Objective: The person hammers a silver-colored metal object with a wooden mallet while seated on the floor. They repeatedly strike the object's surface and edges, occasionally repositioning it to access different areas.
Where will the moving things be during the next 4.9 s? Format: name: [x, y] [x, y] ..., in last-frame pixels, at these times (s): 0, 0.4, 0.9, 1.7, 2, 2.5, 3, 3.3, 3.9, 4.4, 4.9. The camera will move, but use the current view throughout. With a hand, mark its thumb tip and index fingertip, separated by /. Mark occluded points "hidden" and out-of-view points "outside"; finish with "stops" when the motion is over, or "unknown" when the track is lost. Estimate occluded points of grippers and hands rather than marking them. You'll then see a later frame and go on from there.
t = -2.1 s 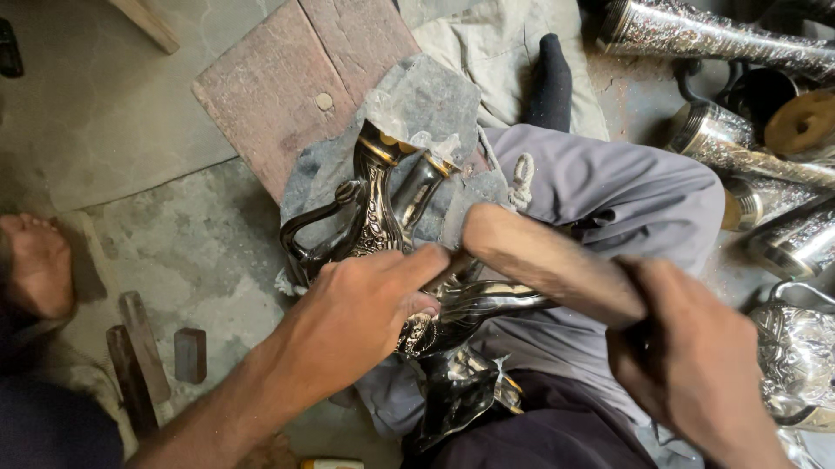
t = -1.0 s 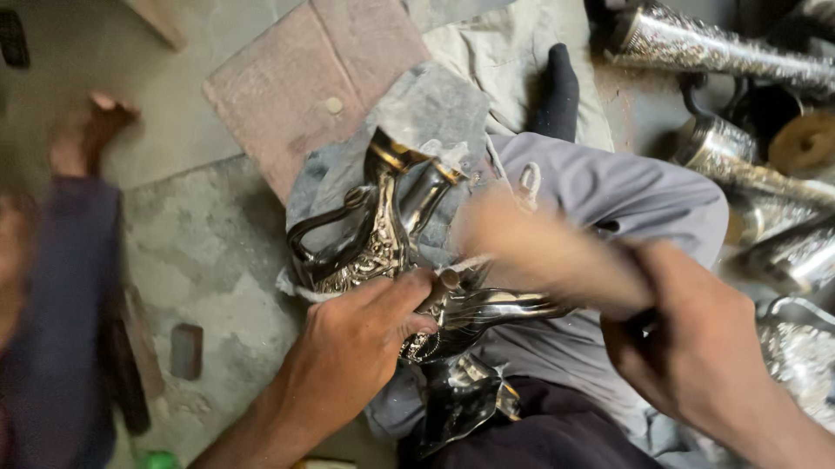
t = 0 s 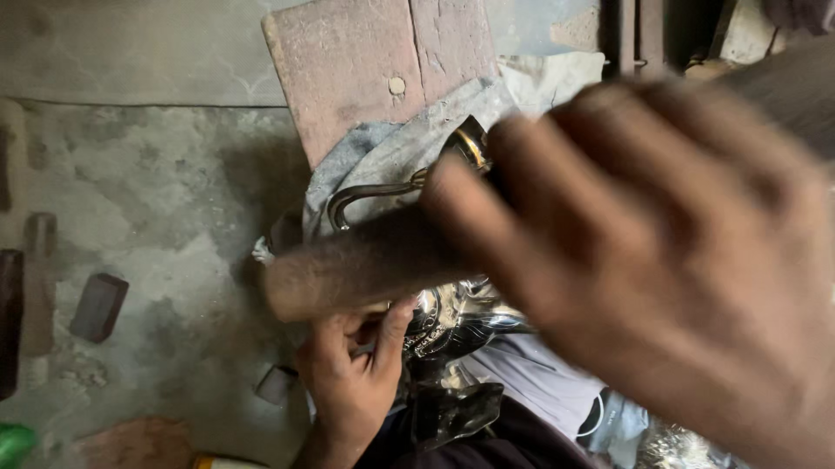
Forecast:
wooden mallet: [574, 189] [651, 229] [690, 321] [620, 232] [697, 293] [680, 251] [573, 187] [611, 176] [688, 244] [608, 203] [607, 177]
small metal chisel: [372, 307] [435, 270] hidden hidden [451, 290] [384, 283] [407, 269] [420, 261] [483, 259] [458, 238] [400, 280]
left hand: [405, 307]/[370, 294] [443, 295]/[436, 258] [456, 289]/[478, 268] [438, 311]/[424, 280] [434, 297]/[464, 274] [418, 290]/[392, 278] [419, 296]/[386, 287] [439, 280]/[417, 258] [456, 272]/[475, 245] [442, 267]/[449, 245] [425, 288]/[393, 272]
right hand: [480, 176]/[478, 139] [691, 254]/[653, 196] [661, 330]/[683, 285] [642, 258]/[613, 180] [643, 326]/[669, 271] [675, 262]/[691, 207] [546, 153]/[506, 138] [651, 203]/[617, 129] [646, 291]/[654, 240] [631, 218]/[600, 160] [585, 174]/[535, 143]

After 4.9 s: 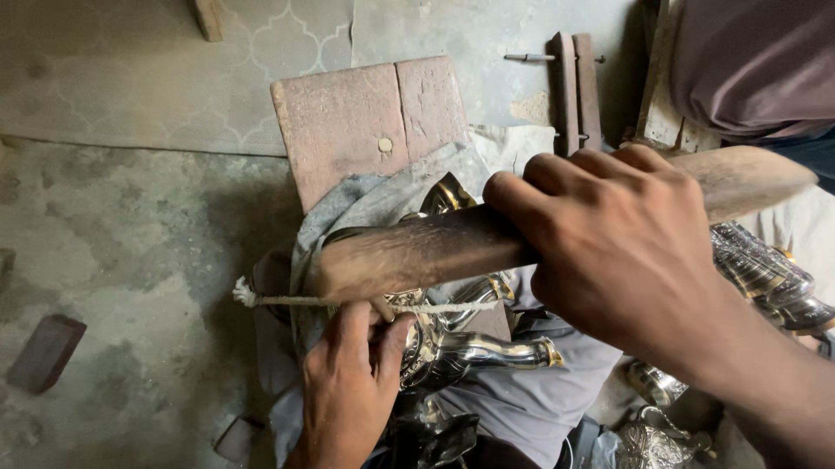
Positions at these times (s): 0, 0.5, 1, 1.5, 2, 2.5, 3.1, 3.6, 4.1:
wooden mallet: [561, 224] [588, 242] [585, 252] [561, 259] [548, 395] [560, 361] [562, 327] [567, 260] [677, 285]
small metal chisel: [386, 313] [406, 286] [415, 283] [431, 280] [479, 314] [471, 294] [465, 284] [409, 275] [326, 306]
left hand: [409, 320]/[380, 305] [421, 313]/[402, 287] [432, 307]/[415, 277] [437, 312]/[424, 281] [456, 310]/[467, 312] [452, 311]/[459, 292] [440, 292]/[441, 290] [424, 297]/[404, 276] [359, 326]/[333, 312]
right hand: [544, 221]/[505, 196] [581, 276]/[582, 204] [590, 280]/[594, 213] [596, 297]/[577, 243] [552, 423]/[566, 367] [562, 391]/[576, 341] [580, 364]/[578, 308] [576, 270]/[568, 237] [625, 329]/[650, 299]

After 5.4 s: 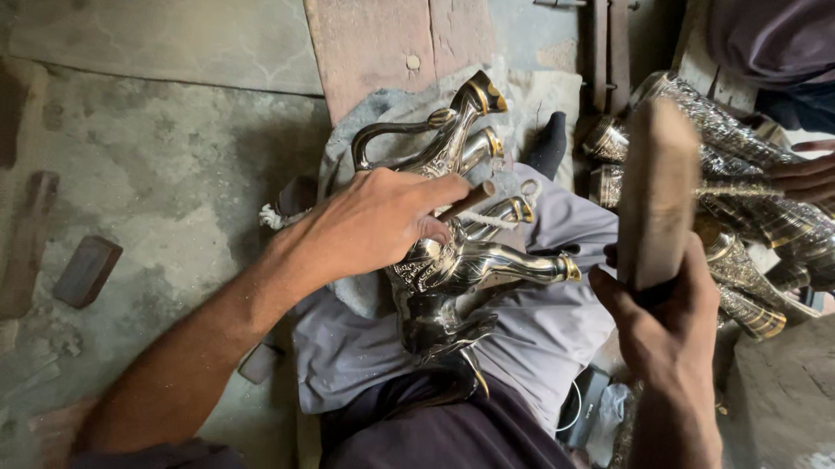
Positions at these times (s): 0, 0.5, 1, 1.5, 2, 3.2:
wooden mallet: [652, 241] [616, 231] [649, 190] [622, 267] [677, 244] [697, 218]
small metal chisel: [461, 206] [457, 213] [432, 224] [360, 240] [452, 230] [420, 202]
left hand: [452, 230]/[463, 190] [418, 219]/[454, 201] [408, 241]/[431, 210] [389, 243]/[369, 235] [433, 246]/[464, 207] [429, 239]/[420, 199]
right hand: [599, 280]/[633, 241] [596, 247]/[624, 205] [615, 218]/[625, 173] [600, 249]/[615, 196] [607, 262]/[647, 229] [630, 251]/[672, 213]

